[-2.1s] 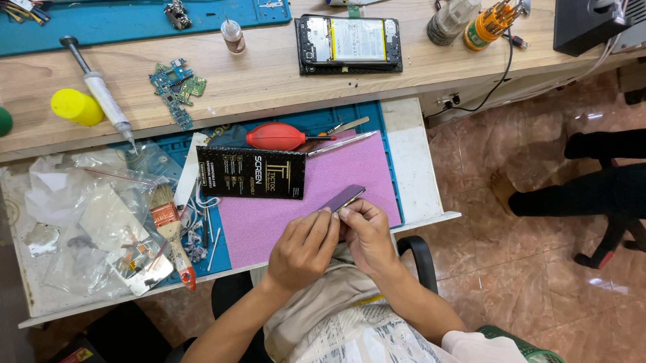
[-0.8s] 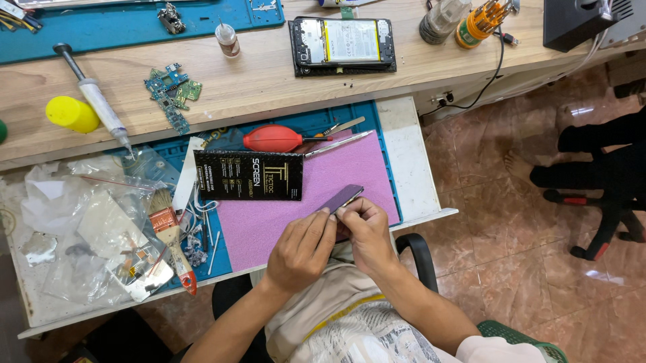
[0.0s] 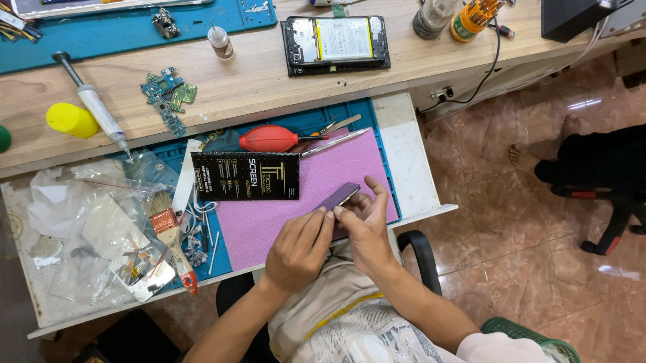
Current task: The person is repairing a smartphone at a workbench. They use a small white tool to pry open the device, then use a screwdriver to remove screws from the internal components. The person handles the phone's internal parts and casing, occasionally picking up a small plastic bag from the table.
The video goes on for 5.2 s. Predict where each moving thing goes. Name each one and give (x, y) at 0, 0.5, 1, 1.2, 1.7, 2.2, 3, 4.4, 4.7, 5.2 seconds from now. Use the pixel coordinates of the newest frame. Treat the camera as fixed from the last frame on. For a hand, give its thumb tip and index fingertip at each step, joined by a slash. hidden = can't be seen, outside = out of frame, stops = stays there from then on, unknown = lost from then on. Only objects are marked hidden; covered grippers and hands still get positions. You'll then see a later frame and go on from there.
smartphone with exposed back: (334, 201) (335, 203) (333, 206) (333, 207) (330, 209) (332, 207) (332, 206) (156, 326) (139, 346) (171, 305)
left hand: (327, 227)/(332, 213) (328, 227)/(334, 215) (333, 226)/(336, 218) (333, 225)/(337, 219) (331, 225)/(333, 219) (329, 225)/(332, 218) (320, 220)/(326, 207) (130, 322)/(153, 282) (122, 341)/(131, 294) (154, 306)/(173, 255)
right hand: (334, 210)/(366, 181) (356, 216)/(360, 198) (346, 214)/(336, 215) (346, 215)/(338, 216) (348, 216)/(338, 219) (347, 210)/(344, 206) (338, 208)/(339, 172) (288, 208)/(274, 201) (229, 259)/(234, 260) (322, 144)/(312, 139)

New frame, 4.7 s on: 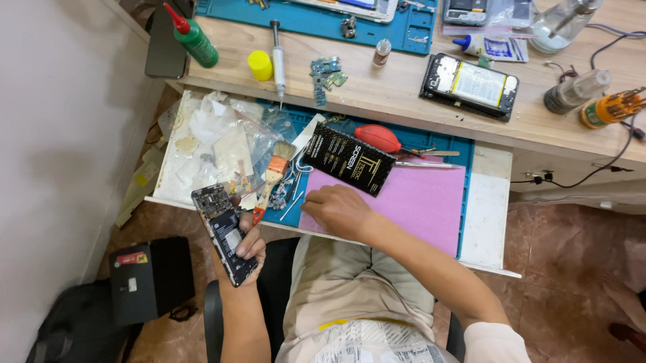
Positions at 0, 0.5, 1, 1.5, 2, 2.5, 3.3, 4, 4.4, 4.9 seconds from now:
smartphone with exposed back: (225, 234) (266, 212) (354, 146) (299, 155) (301, 165) (331, 184) (371, 179) (394, 174) (391, 176) (392, 171)
black screen package with gold lettering: (349, 159) (349, 159) (349, 159) (375, 127) (289, 188) stops
silver screwdriver with red cap: hidden hidden hidden (359, 146) (351, 145) hidden hidden (501, 148) (479, 162) (460, 154)
left hand: (217, 223)/(238, 195) (258, 205)/(283, 179) (350, 128)/(378, 114) (286, 146)/(323, 121) (290, 148)/(318, 131) (317, 172)/(335, 182) (361, 180)/(387, 183) (391, 153)/(395, 149) stops
right hand: (308, 210)/(311, 213) (422, 155)/(416, 148) (430, 165)/(422, 148) (408, 153)/(410, 149) (358, 159)/(358, 152) (347, 166)/(351, 156) (378, 241)/(385, 225) (497, 155)/(498, 138) (451, 162)/(450, 143) (429, 154)/(434, 148)

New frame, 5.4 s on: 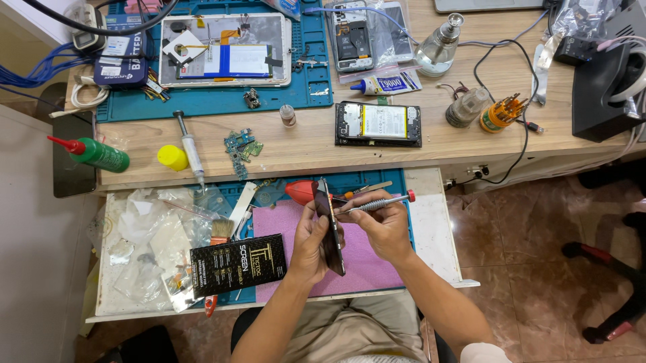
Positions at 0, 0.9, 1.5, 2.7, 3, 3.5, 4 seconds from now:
smartphone with exposed back: (330, 227) (329, 227) (329, 228) (329, 227) (330, 228) (328, 219) (290, 233)
silver screwdriver with red cap: (376, 204) (377, 204) (377, 205) (377, 205) (380, 204) (406, 188) (344, 205)
left hand: (326, 216)/(324, 203) (327, 217)/(324, 202) (327, 218)/(324, 201) (327, 217)/(324, 200) (330, 217)/(324, 200) (283, 216)/(308, 195) (269, 219)/(301, 210)
right hand: (350, 211)/(354, 202) (349, 211)/(356, 204) (348, 213)/(357, 206) (350, 211)/(357, 206) (355, 210)/(362, 205) (384, 189)/(388, 185) (348, 228)/(346, 215)

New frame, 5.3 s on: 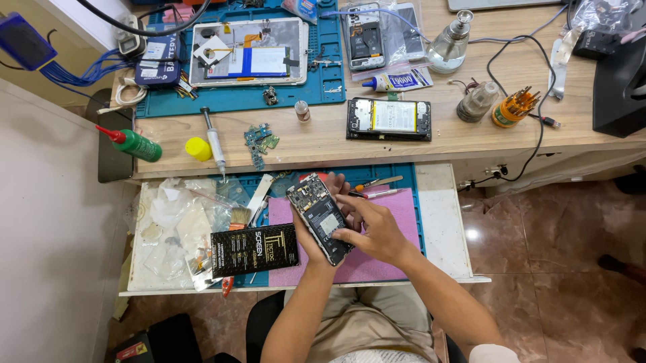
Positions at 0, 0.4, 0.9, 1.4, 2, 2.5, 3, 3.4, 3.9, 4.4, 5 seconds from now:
smartphone with exposed back: (322, 218) (334, 220) (353, 196) (378, 210) (390, 209) (391, 212) (391, 217) (386, 221) stops
left hand: (292, 203)/(331, 175) (300, 202)/(340, 179) (333, 200)/(339, 191) (362, 212)/(368, 201) (375, 209)/(382, 201) (378, 211)/(385, 202) (380, 215)/(384, 208) (371, 207)/(376, 212) (365, 214)/(378, 209) (368, 216)/(379, 211) (371, 218)/(381, 211)
right hand: (332, 232)/(337, 196) (339, 231)/(344, 185) (357, 199)/(360, 171) (394, 210)/(391, 196) (410, 215)/(404, 196) (406, 220)/(404, 202) (408, 218)/(402, 206) (403, 222)/(397, 209) (404, 220)/(397, 207) (402, 219)/(393, 208) (399, 221)/(391, 208)

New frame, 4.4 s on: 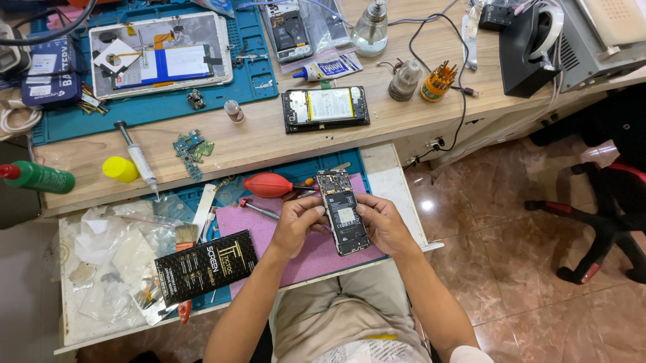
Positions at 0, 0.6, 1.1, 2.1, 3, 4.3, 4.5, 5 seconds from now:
smartphone with exposed back: (343, 212) (342, 212) (342, 202) (330, 191) (331, 194) (344, 209) stops
left hand: (324, 210)/(333, 203) (327, 211)/(335, 202) (319, 204)/(330, 198) (324, 200)/(325, 188) (323, 206)/(326, 190) (323, 201)/(319, 185) stops
right hand: (356, 207)/(347, 197) (355, 209)/(345, 198) (358, 199)/(353, 185) (352, 204)/(347, 190) (337, 230)/(336, 189) (374, 222)/(331, 217) (375, 212)/(331, 218) (373, 211)/(334, 220)

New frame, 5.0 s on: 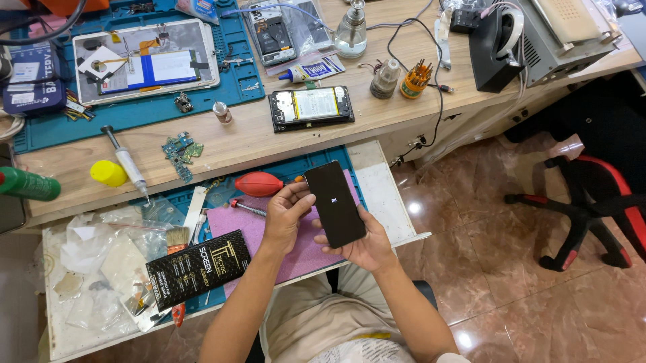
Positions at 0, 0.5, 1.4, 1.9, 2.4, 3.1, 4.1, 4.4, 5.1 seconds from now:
smartphone with exposed back: (335, 204) (340, 207) (342, 205) (340, 206) (335, 195) (320, 191) (334, 211) (334, 212) (324, 201)
left hand: (315, 196)/(311, 182) (319, 197)/(316, 185) (324, 202)/(320, 189) (320, 203)/(318, 190) (314, 198)/(317, 184) (314, 202)/(316, 187) (331, 217)/(334, 205) (333, 218)/(336, 206) (323, 205)/(324, 193)
right hand: (362, 204)/(325, 214) (365, 206)/(330, 214) (367, 205)/(332, 215) (369, 204)/(331, 218) (346, 211)/(336, 194) (309, 223)/(329, 188) (340, 192)/(341, 166) (340, 193)/(339, 166) (336, 204)/(340, 178)

